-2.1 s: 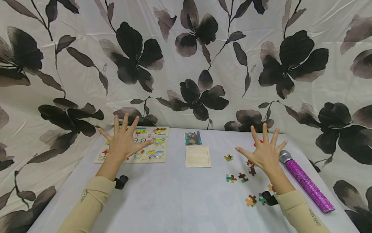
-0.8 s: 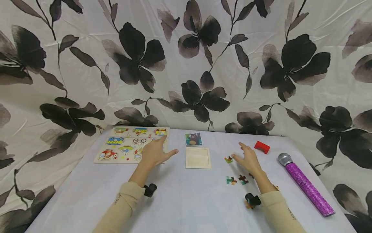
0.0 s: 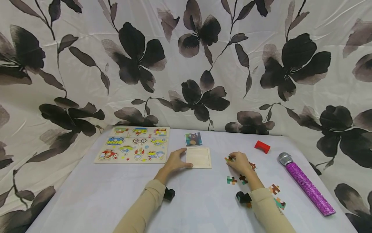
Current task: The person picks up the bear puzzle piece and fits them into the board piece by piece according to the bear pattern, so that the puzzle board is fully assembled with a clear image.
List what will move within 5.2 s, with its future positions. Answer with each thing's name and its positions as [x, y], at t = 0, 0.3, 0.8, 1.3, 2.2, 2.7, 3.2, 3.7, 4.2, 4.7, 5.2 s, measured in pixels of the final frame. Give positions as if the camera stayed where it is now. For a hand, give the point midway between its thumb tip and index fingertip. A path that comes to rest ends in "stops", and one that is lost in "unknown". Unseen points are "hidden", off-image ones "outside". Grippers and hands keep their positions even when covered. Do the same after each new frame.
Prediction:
olive green and brown jigsaw piece: [229, 159] [229, 159] [226, 158] [217, 152] [193, 153] stops
right hand: [222, 158] [223, 158] [222, 157] [214, 150] [190, 153] [188, 154] [186, 153] [191, 150] [220, 160] [236, 174] [239, 180]

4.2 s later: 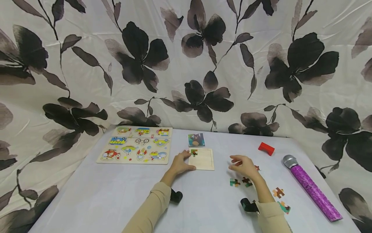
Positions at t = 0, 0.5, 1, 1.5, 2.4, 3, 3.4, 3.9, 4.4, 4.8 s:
dark brown and green jigsaw piece: [247, 182] [247, 182] [247, 182] [247, 181] [227, 153] [216, 147] [216, 145] [213, 150] [208, 159] [208, 158]
right hand: [223, 161] [240, 176] [242, 182] [238, 180] [222, 153] [211, 146] [210, 145] [206, 149] [201, 158] [202, 156]

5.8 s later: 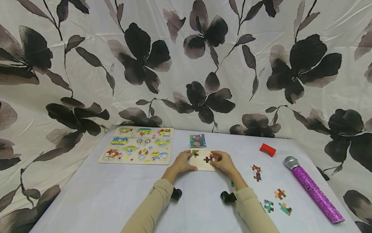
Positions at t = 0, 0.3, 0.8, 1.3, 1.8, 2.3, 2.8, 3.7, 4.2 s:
reddish brown bear face jigsaw piece: [256, 169] [256, 169] [256, 169] [256, 169] [255, 167] [258, 163] [241, 152] [204, 151] [200, 153]
right hand: [205, 156] [205, 157] [220, 154] [251, 160] [248, 167] [253, 158] [238, 148] [199, 148] [194, 152]

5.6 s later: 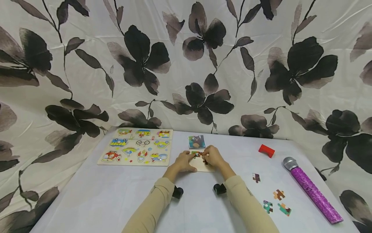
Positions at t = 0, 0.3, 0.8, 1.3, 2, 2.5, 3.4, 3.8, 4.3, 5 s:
green, orange and brown jigsaw piece: [235, 184] [235, 184] [235, 184] [234, 184] [230, 162] [223, 147] [220, 140] [223, 141] [219, 144] [210, 146]
right hand: [197, 156] [198, 154] [213, 164] [226, 180] [226, 163] [221, 146] [214, 141] [213, 141] [211, 145] [206, 146]

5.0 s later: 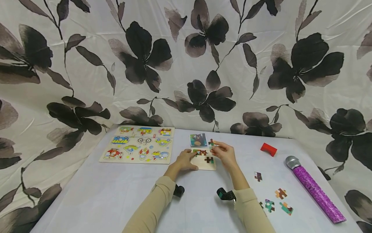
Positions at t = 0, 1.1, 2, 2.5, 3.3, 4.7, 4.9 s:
green, orange and brown jigsaw piece: [212, 144] [206, 150] [196, 158] stops
right hand: [208, 145] [201, 146] [192, 156] [193, 155] [190, 158] stops

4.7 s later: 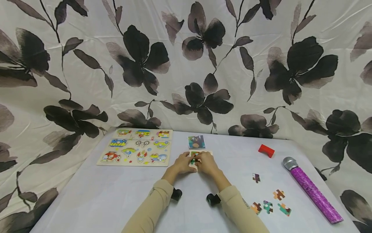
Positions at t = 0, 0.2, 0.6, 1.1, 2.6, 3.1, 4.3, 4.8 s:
green, orange and brown jigsaw piece: [194, 161] [194, 160] [194, 160] [194, 159] [198, 152] [201, 147] [197, 156] [193, 159]
right hand: [189, 161] [189, 160] [189, 160] [189, 159] [194, 149] [197, 146] [196, 154] [189, 161]

